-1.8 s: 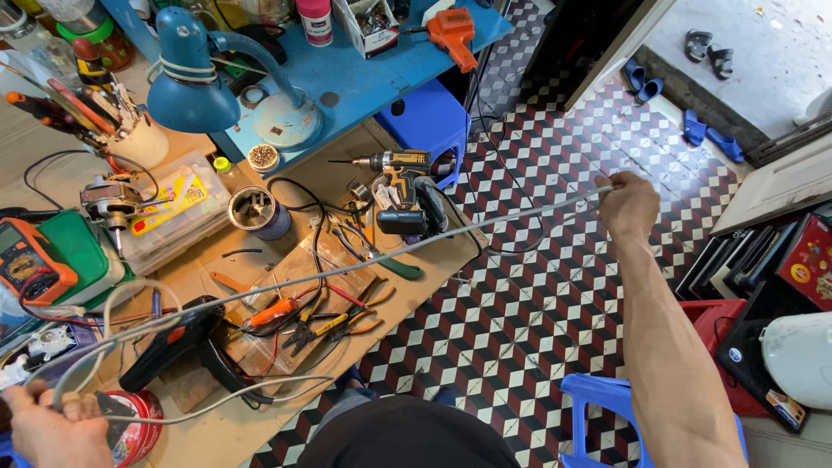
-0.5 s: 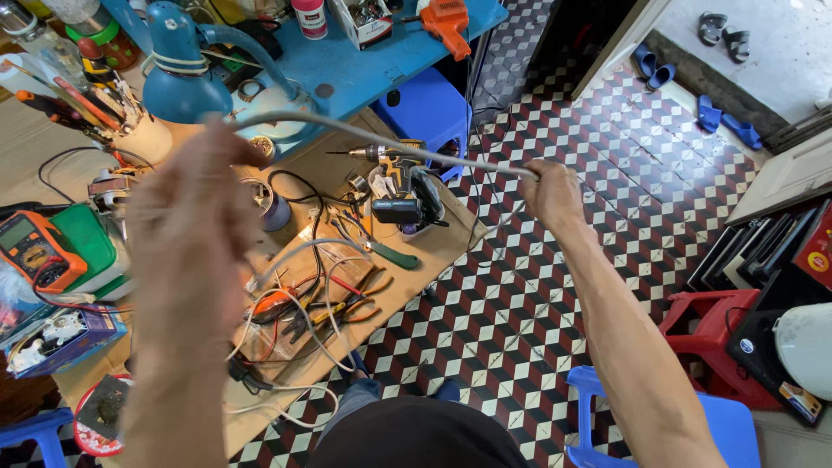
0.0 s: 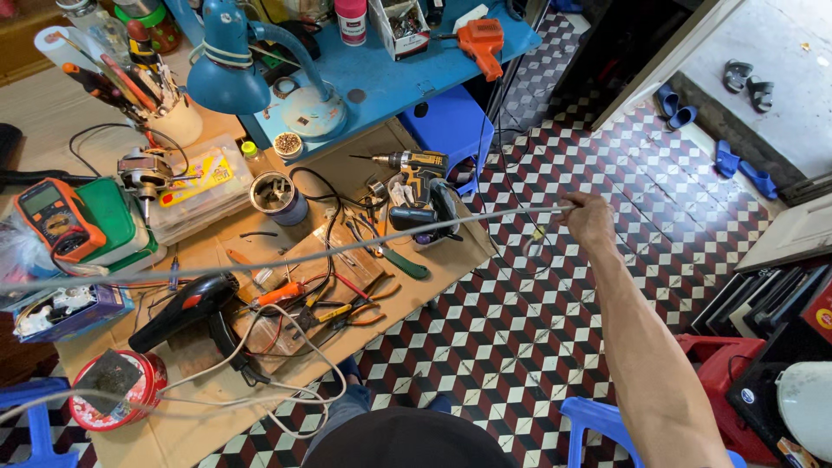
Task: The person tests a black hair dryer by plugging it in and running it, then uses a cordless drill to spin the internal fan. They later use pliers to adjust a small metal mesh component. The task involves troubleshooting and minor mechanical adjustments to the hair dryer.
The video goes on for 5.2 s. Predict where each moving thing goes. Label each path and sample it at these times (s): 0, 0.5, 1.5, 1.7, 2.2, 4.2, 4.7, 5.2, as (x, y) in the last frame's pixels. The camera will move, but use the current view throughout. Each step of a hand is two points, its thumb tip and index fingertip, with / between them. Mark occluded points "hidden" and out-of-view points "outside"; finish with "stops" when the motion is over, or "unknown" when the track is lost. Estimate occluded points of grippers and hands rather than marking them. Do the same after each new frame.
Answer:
gray power cord with plug: (312, 255) (361, 274) (325, 239) (317, 232) (222, 180) (330, 116) (336, 122) (337, 124)
right hand: (560, 197)/(559, 192) (601, 156)/(592, 151) unknown

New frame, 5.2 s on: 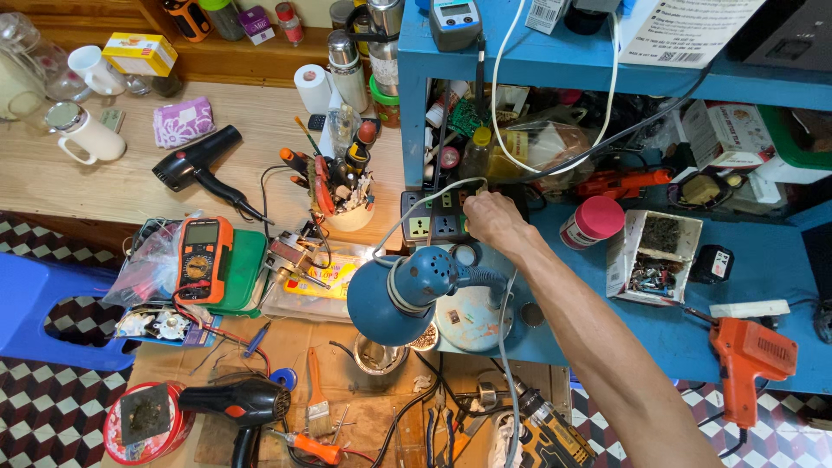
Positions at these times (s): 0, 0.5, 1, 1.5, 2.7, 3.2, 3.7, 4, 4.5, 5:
black hair dryer with red patch: (242, 402) (242, 402) (242, 402) (248, 399) outside outside outside outside outside outside
gray power cord with plug: (504, 309) (507, 321) (492, 340) (505, 368) stops
left hand: outside/(408, 442) (441, 451)/(428, 414) outside outside/(245, 467) outside outside outside outside outside outside
right hand: (467, 222)/(473, 217) (461, 218)/(463, 218) (449, 212)/(458, 194) outside/(601, 464) outside outside outside outside outside outside

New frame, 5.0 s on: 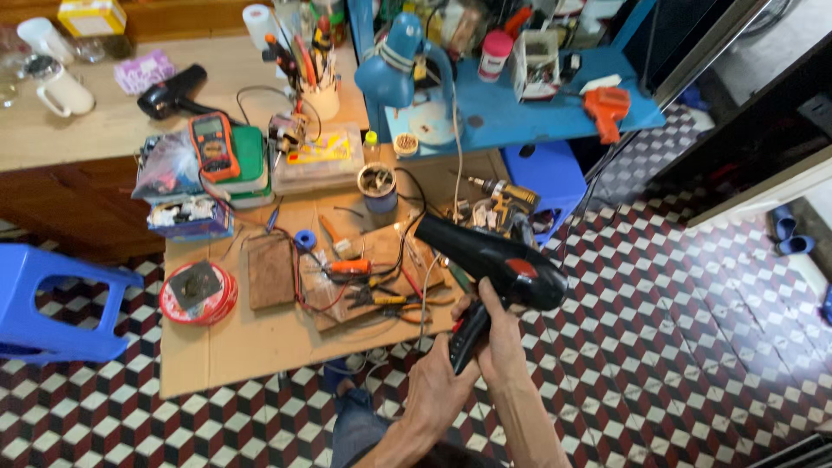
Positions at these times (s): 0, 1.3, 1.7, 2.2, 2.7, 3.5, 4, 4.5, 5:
black hair dryer with red patch: (497, 264) (485, 272) (487, 263) (534, 263) (524, 270) (518, 274) (523, 272) (524, 272) (518, 269)
left hand: (473, 359)/(455, 351) (465, 369)/(450, 364) (470, 361)/(452, 343) (493, 345)/(477, 316) (488, 366)/(467, 322) (480, 370)/(458, 326) (480, 357)/(466, 317) (480, 356)/(468, 319) (475, 351)/(465, 317)
right hand: (483, 284)/(469, 289) (483, 295)/(462, 295) (463, 297)/(458, 307) (506, 296)/(493, 304) (504, 304)/(497, 308) (498, 305)/(484, 312) (498, 299)/(482, 298) stops

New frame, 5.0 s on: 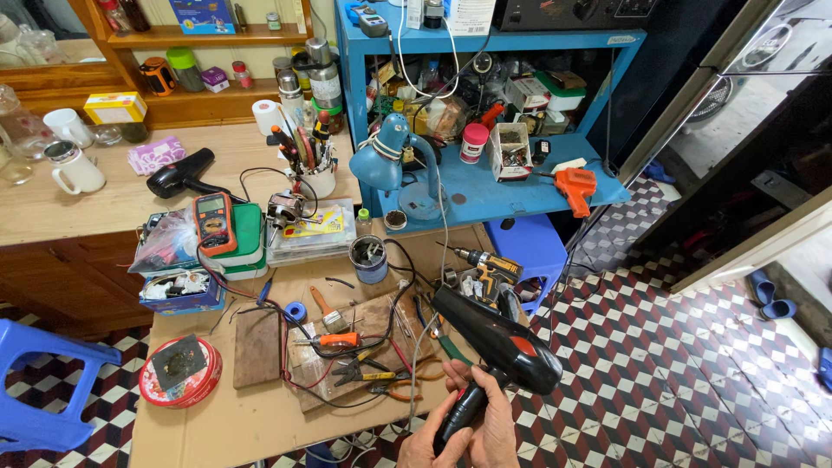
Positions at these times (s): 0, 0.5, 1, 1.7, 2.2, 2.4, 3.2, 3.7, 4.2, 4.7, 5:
black hair dryer with red patch: (502, 342) (492, 341) (490, 342) (494, 340) (497, 345) (496, 343) (488, 348) (484, 345) (502, 346) (478, 358) (471, 355)
left hand: (464, 430)/(453, 393) (464, 435)/(454, 389) (464, 437)/(459, 392) (471, 440)/(460, 394) (472, 445)/(453, 437) (474, 445)/(453, 437) (468, 448)/(450, 441) (468, 442)/(451, 443) (446, 433)/(443, 431) (323, 296)/(355, 286) (329, 306)/(362, 295)
right hand: (481, 369)/(468, 366) (473, 368)/(457, 366) (473, 372)/(453, 368) (480, 376)/(467, 376) (490, 378)/(474, 373) (491, 378)/(473, 374) (482, 379)/(467, 382) (480, 375)/(466, 381) (490, 367)/(476, 380) (474, 395)/(464, 392) (469, 389)/(461, 388)

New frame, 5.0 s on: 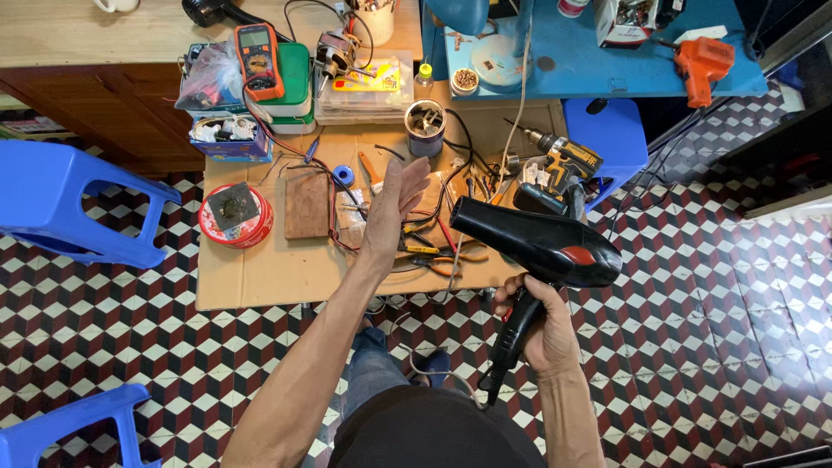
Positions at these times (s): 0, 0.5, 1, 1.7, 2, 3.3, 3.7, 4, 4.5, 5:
black hair dryer with red patch: (538, 246) (523, 245) (519, 246) (507, 251) (502, 250) (453, 275) (433, 275) (426, 273) (480, 229) (516, 233)
left hand: (388, 167)/(422, 162) (402, 166)/(435, 159) (408, 168)/(438, 161) (408, 179)/(432, 179) (393, 179)/(421, 181) (415, 235)/(455, 241) (392, 240)/(432, 241) (384, 241)/(425, 240) (406, 232)/(421, 241) (486, 317)/(462, 274)
right hand: (529, 280)/(519, 278) (515, 280)/(506, 279) (513, 282)/(505, 285) (502, 288)/(499, 289) (498, 290)/(494, 291) (455, 308)/(467, 310) (437, 310)/(445, 308) (426, 311)/(428, 304) (476, 266)/(457, 258) (503, 268)/(485, 263)

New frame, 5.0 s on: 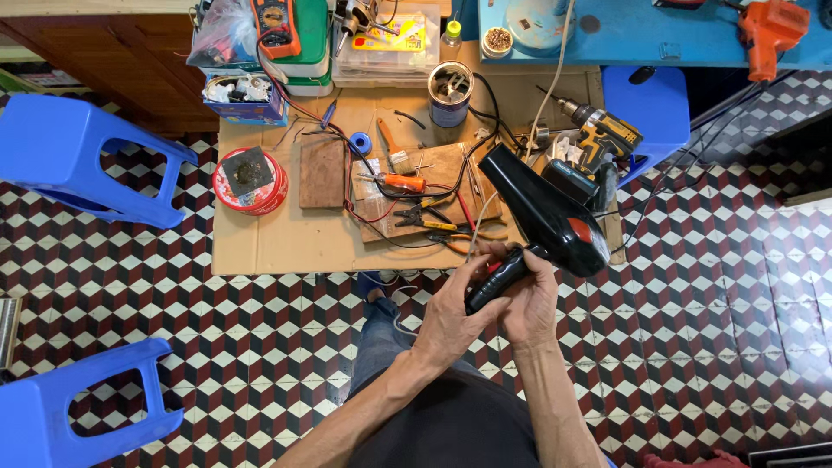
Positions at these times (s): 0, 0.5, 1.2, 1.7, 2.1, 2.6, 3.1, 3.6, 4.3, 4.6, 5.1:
black hair dryer with red patch: (546, 214) (538, 215) (519, 209) (513, 206) (517, 206) (517, 207) (464, 190) (383, 132) (295, 116) (299, 119) (319, 131)
left hand: (507, 303)/(485, 255) (499, 304)/(473, 264) (489, 297)/(464, 264) (487, 301)/(462, 264) (490, 302)/(465, 265) (489, 299)/(465, 265) (445, 281)/(428, 259) (381, 233)/(360, 212) (315, 176)/(303, 171) (316, 180)/(297, 168) (345, 181)/(309, 161)
right hand: (528, 251)/(509, 245) (521, 252)/(508, 240) (510, 246)/(496, 237) (506, 243)/(491, 244) (510, 244)/(494, 243) (510, 244)/(493, 242) (481, 226)/(457, 228) (388, 163)/(370, 176) (508, 225)/(499, 235) (545, 170)/(538, 177) (590, 25)/(607, 2)

